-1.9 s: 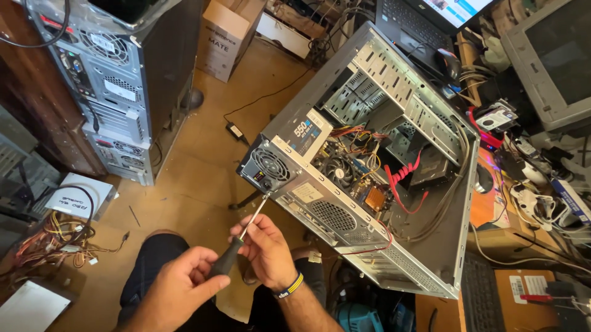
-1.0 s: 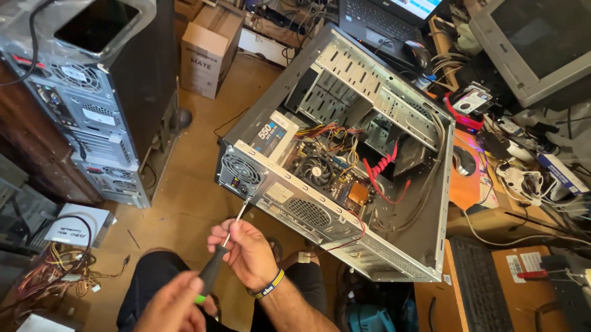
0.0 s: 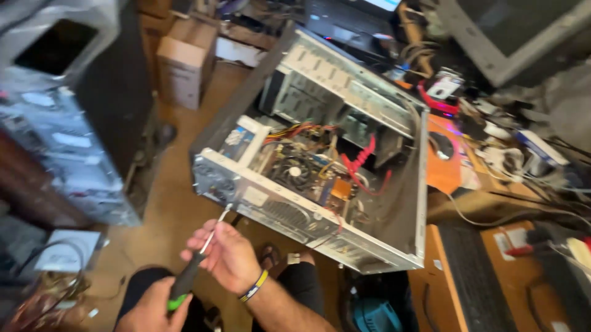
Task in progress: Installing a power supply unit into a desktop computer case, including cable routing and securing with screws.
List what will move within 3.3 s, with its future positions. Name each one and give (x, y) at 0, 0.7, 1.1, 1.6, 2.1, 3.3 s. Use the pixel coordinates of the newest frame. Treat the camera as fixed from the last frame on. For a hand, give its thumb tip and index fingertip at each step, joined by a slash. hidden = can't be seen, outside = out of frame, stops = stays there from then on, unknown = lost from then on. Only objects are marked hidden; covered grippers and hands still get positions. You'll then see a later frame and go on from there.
screwdriver with black and green handle: (197, 258) (193, 261) (194, 260) (192, 263) (191, 262) (306, 48)
left hand: (189, 301)/(175, 283) (183, 300)/(184, 298) (188, 304)/(176, 293) (187, 306)/(172, 285) (182, 296)/(176, 282) (285, 52)/(285, 40)
right hand: (215, 229)/(205, 231) (215, 222)/(203, 226) (216, 220)/(206, 224) (216, 218)/(207, 222) (218, 216)/(209, 223) (460, 174)/(434, 184)

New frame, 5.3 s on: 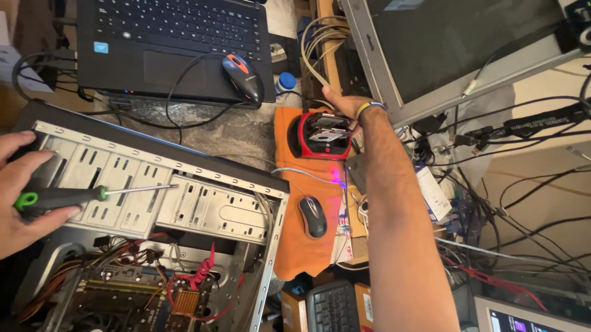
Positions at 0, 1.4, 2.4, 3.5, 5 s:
screwdriver with black and green handle: hidden (94, 194) (100, 179) stops
black USB cable with plug: (63, 65) (63, 65) (63, 65) (64, 49) (62, 48)
right hand: (322, 86)/(333, 115) (314, 88)/(328, 121) (244, 155)/(252, 144) (117, 108)/(117, 82) (73, 71)/(80, 53)

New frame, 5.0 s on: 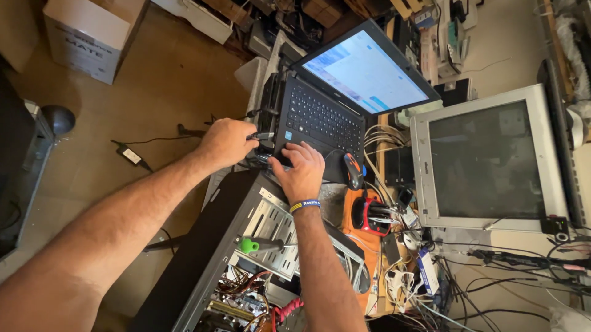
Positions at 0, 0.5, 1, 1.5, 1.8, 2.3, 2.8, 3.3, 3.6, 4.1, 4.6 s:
black USB cable with plug: (260, 136) (256, 125) (259, 123) (261, 124) (263, 128) (262, 146) (262, 143) (264, 144) (265, 144) (268, 143) (271, 144)
left hand: (258, 143)/(249, 143) (253, 136)/(246, 134) (258, 132)/(253, 129) (261, 131)/(257, 127) (263, 134)/(259, 129) (258, 148)/(258, 141) (261, 142)/(254, 145) (263, 142)/(256, 144) (264, 142)/(255, 143) (270, 142)/(260, 144) (265, 159)/(257, 137)

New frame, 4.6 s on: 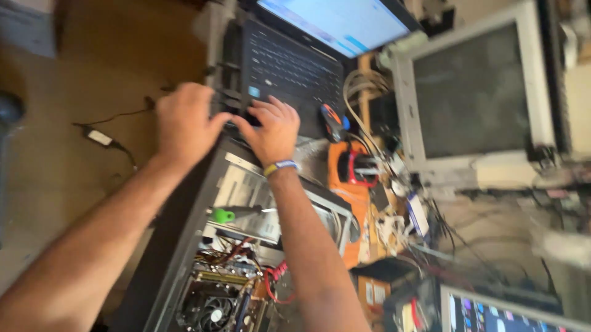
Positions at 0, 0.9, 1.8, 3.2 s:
left hand: (226, 121)/(211, 97) (267, 236)/(271, 212) (359, 221)/(359, 201) (352, 212)/(358, 198)
right hand: (234, 119)/(248, 111) (419, 207)/(407, 200) (415, 168)/(381, 156) (406, 163)/(376, 155)

